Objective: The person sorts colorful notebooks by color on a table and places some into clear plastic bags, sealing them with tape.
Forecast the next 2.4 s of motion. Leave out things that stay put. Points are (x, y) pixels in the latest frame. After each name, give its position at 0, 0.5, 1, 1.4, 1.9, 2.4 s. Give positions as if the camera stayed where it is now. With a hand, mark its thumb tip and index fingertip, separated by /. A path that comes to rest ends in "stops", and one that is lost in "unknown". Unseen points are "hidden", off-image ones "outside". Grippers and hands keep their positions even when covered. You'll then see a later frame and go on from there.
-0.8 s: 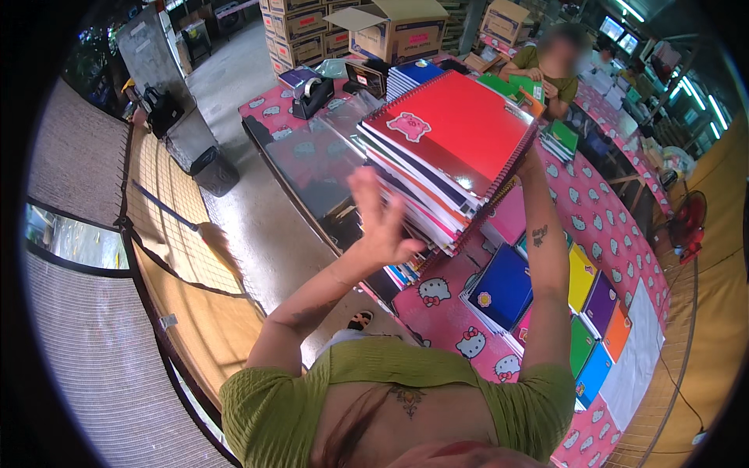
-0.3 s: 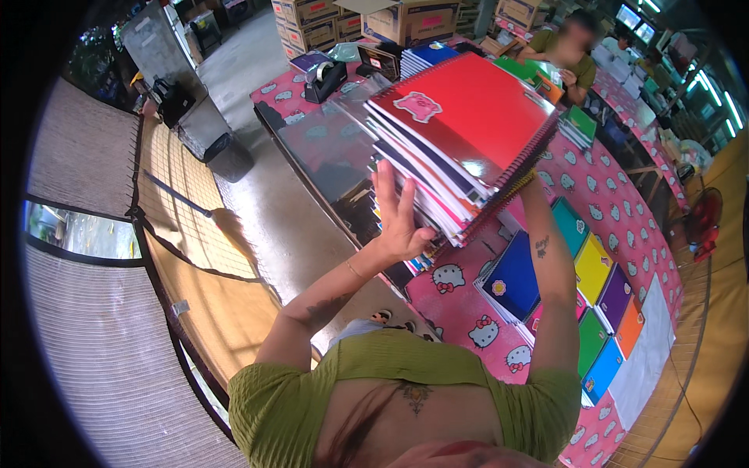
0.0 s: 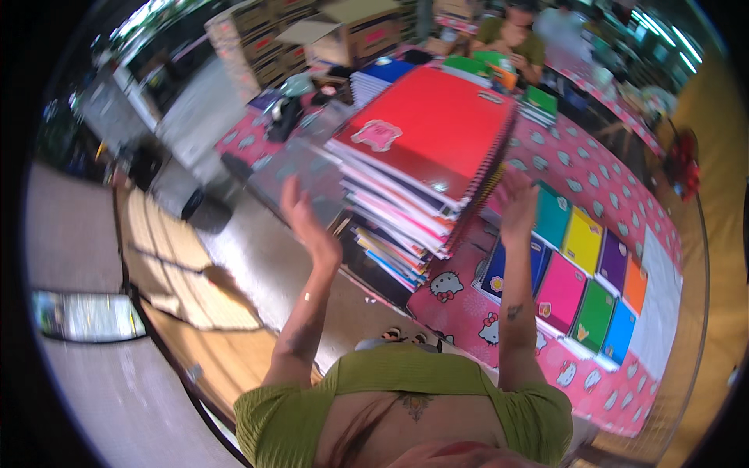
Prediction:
teal spiral notebook: (550, 214) (550, 214) (578, 193) (450, 351) (426, 115) (412, 116)
yellow spiral notebook: (582, 239) (582, 239) (593, 237) (613, 132) (506, 151) (506, 151)
left hand: (300, 210)/(293, 182) (543, 229)/(538, 211) (571, 229)/(582, 220) (363, 291)/(355, 256) (447, 111)/(437, 74) (608, 277)/(608, 247)
right hand: (533, 183)/(514, 170) (591, 253)/(601, 253) (604, 240)/(615, 232) (633, 151)/(646, 121) (533, 150)/(540, 121) (633, 283)/(646, 281)

